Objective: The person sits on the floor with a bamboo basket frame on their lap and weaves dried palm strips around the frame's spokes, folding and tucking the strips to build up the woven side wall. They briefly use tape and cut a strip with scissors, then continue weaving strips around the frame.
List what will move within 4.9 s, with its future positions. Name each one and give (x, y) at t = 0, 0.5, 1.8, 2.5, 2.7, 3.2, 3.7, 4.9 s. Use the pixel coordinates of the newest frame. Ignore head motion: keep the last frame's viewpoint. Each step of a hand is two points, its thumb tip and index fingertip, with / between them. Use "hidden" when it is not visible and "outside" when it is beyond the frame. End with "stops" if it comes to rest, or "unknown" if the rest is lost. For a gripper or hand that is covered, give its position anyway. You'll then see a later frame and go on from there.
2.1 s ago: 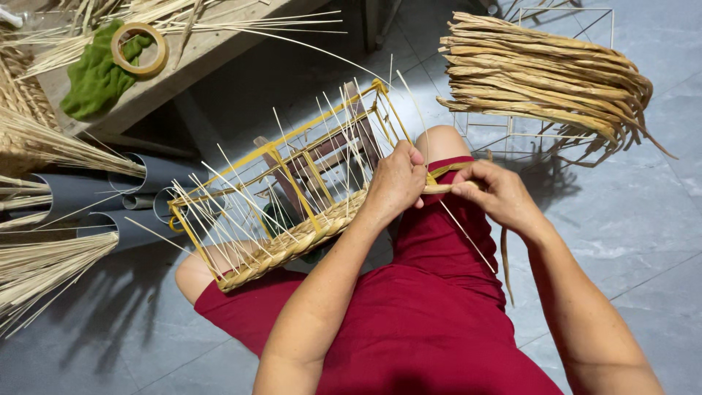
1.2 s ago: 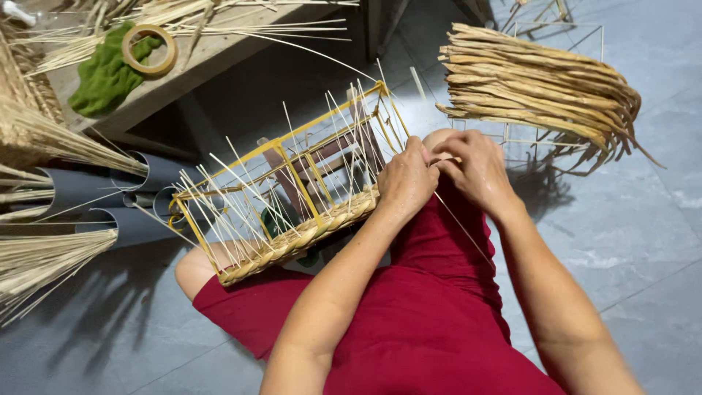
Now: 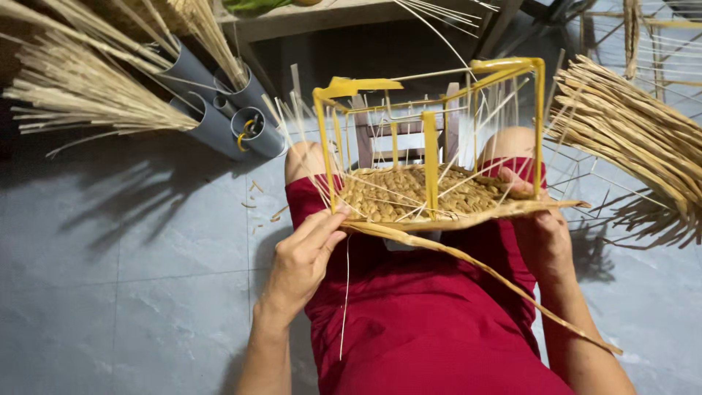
yellow basket frame with woven base: (430, 154) (445, 149) stops
long dried palm strip: (477, 263) (463, 286) (467, 320) (464, 324) (466, 328) (432, 310) (426, 305) (581, 201)
short dried palm strip: (483, 217) (505, 220) (413, 291) (397, 287) (394, 285) (395, 243) (408, 227) (430, 227)
left hand: (343, 233)/(344, 207) (353, 232)/(356, 213) (349, 218)/(357, 210) (354, 208)/(354, 200) (358, 218)/(363, 205) (366, 221)/(366, 217) (359, 216)/(368, 213) (379, 230)/(379, 217)
right hand: (545, 214)/(516, 183) (485, 240)/(486, 210) (420, 258)/(416, 263) (375, 242)/(345, 230) (384, 236)/(354, 220) (403, 215)/(387, 187) (464, 243)/(427, 220) (455, 215)/(433, 195)

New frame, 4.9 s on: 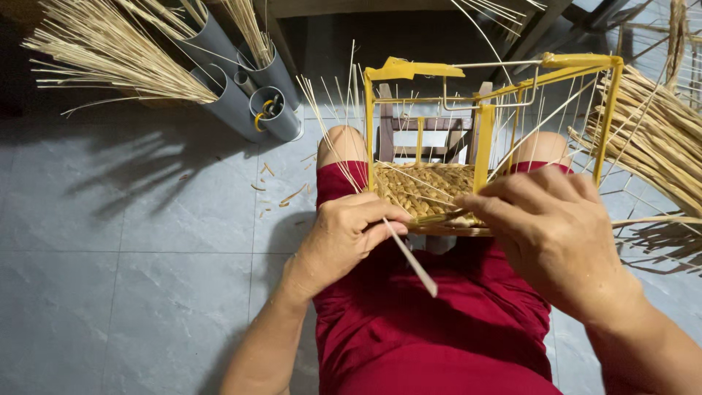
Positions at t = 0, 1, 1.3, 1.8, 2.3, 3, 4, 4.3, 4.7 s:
long dried palm strip: (631, 222) (582, 224) (581, 227) (587, 227) (586, 228) (586, 226) (607, 214) (566, 235) (532, 245)
short dried palm strip: (455, 232) (481, 257) (480, 258) (476, 261) (475, 264) (481, 222) (438, 241) (433, 266) (508, 253)
left hand: (401, 228)/(401, 215) (394, 230)/(390, 220) (396, 231)/(396, 220) (396, 234)/(393, 222) (394, 235)/(393, 224) (389, 222)/(387, 213) (400, 224)/(400, 214) (400, 226)/(401, 214) (405, 239)/(413, 225)
right hand: (484, 222)/(463, 198) (408, 210)/(403, 188) (428, 238)/(425, 219) (408, 227)/(420, 216) (415, 234)/(424, 220) (454, 230)/(452, 225) (462, 242)/(472, 229) (456, 292)/(452, 269) (588, 272)/(577, 245)

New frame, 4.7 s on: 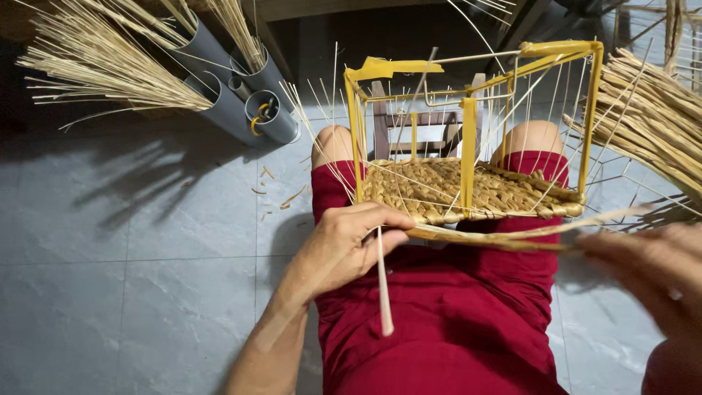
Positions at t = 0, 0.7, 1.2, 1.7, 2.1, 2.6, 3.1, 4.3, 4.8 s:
yellow basket frame with woven base: (469, 136) (467, 135) (466, 135) (468, 136) (464, 140) (457, 153) (456, 195) (460, 193) (455, 198)
long dried palm strip: (526, 234) (515, 173) (596, 191) (605, 185) (619, 219) (537, 277) stops
short dried palm strip: (505, 244) (448, 253) (449, 263) (454, 268) (448, 271) (448, 309) stops
left hand: (401, 235)/(407, 220) (386, 205)/(391, 201) (408, 215)/(417, 205) (374, 200)/(383, 182) (394, 229)/(391, 209) (323, 111)/(324, 93) (365, 164)/(359, 127) (370, 167)/(370, 151) (359, 155)/(363, 151)
right hand: (586, 259)/(574, 232) (434, 215)/(428, 205) (458, 227)/(462, 200) (477, 228)/(489, 223) (492, 241)/(503, 233) (542, 127)/(537, 112) (492, 175)/(507, 153) (527, 158)/(535, 154) (510, 164)/(520, 160)

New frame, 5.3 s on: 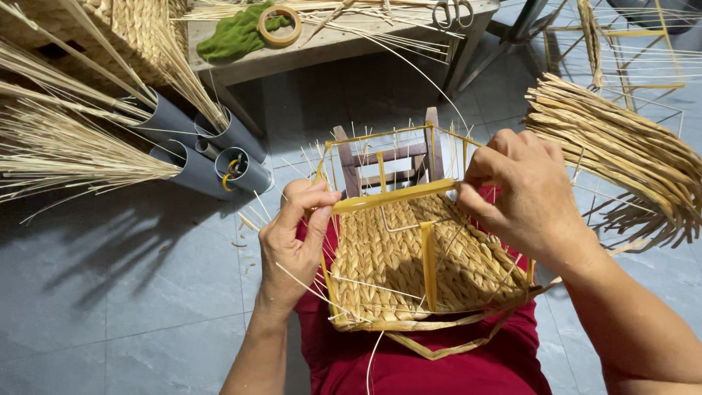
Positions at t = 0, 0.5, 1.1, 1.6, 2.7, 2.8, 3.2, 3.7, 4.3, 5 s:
yellow basket frame with woven base: (426, 230) (426, 228) (424, 229) (417, 228) (424, 230) (420, 225) (417, 226) (418, 225) (428, 218) (397, 229)
left hand: (328, 205)/(330, 195) (359, 209)/(359, 188) (372, 208)/(348, 213) (386, 206)/(387, 180) (355, 183)/(353, 170) (352, 222)/(344, 220) (398, 257)/(397, 244) (409, 230)/(419, 216) (316, 227)/(310, 205) (289, 228)/(275, 196)
right hand: (461, 192)/(479, 181) (467, 186)/(482, 184) (417, 200)/(411, 181) (549, 141)/(529, 127) (479, 194)/(472, 165) (492, 205)/(492, 183) (420, 238)/(431, 231) (423, 246)/(433, 244) (474, 255)/(466, 231) (401, 268)/(417, 271)

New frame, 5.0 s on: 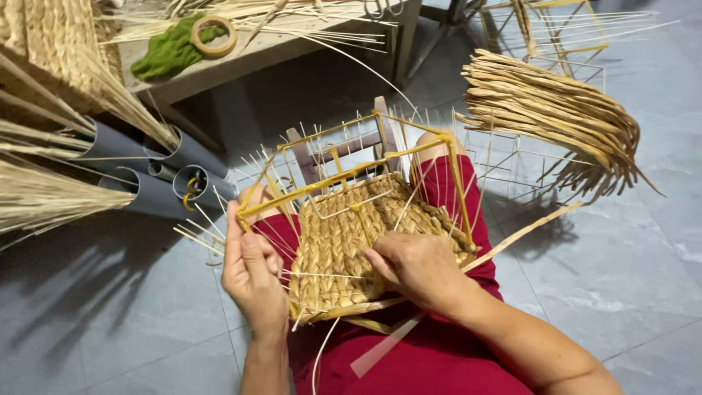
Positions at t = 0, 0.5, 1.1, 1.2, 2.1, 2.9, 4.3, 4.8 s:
yellow basket frame with woven base: (360, 217) (366, 216) (381, 206) (378, 206) (349, 219) (354, 216) (379, 192) (369, 166)
long dried palm strip: (483, 259) (483, 259) (483, 259) (470, 260) (471, 248) (467, 248) (401, 259) hidden
short dried palm strip: (378, 327) (378, 327) (378, 327) (384, 319) (414, 332) (414, 327) (408, 323) (387, 286)
fresh dried palm strip: hidden hidden hidden hidden hidden (547, 117) (490, 216) (482, 172)
left hand: (251, 234)/(232, 205) (240, 279)/(222, 266) (346, 323)/(332, 314) (349, 315)/(337, 303) (321, 313)/(311, 298) (324, 320)/(310, 300) (354, 283)/(345, 269) (351, 258)/(344, 253)
right hand: (369, 255)/(385, 254) (477, 181)/(472, 170) (453, 331)/(432, 312) (427, 324)/(408, 302) (525, 127)/(521, 123) (529, 110)/(529, 102) (416, 261)/(402, 249) (400, 247)/(401, 234)

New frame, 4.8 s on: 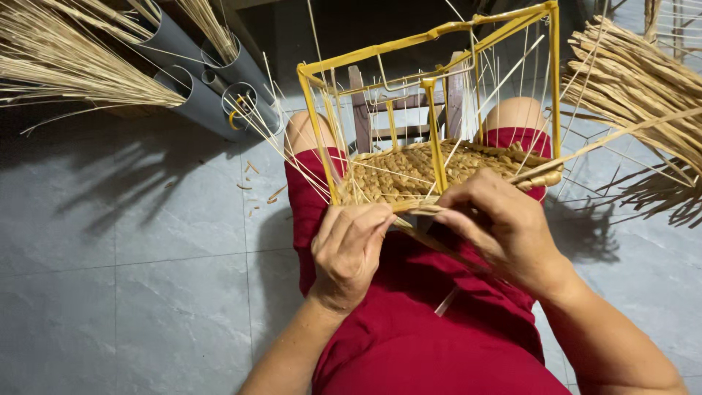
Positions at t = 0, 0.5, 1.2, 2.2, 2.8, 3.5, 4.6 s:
fresh dried palm strip: (570, 157) (566, 158) (556, 162) (486, 191) (548, 250) (550, 242) (448, 208)
left hand: (390, 214)/(386, 206) (389, 235)/(389, 232) (393, 210)/(381, 204) (410, 215)/(408, 205) (398, 226)/(402, 214) (397, 222)/(396, 212) (414, 203)/(412, 191)
right hand: (444, 216)/(450, 203) (411, 227)/(406, 192) (465, 268)/(464, 243) (519, 210)/(507, 192) (435, 222)/(432, 192) (413, 206)/(410, 176) (468, 217)/(470, 202)

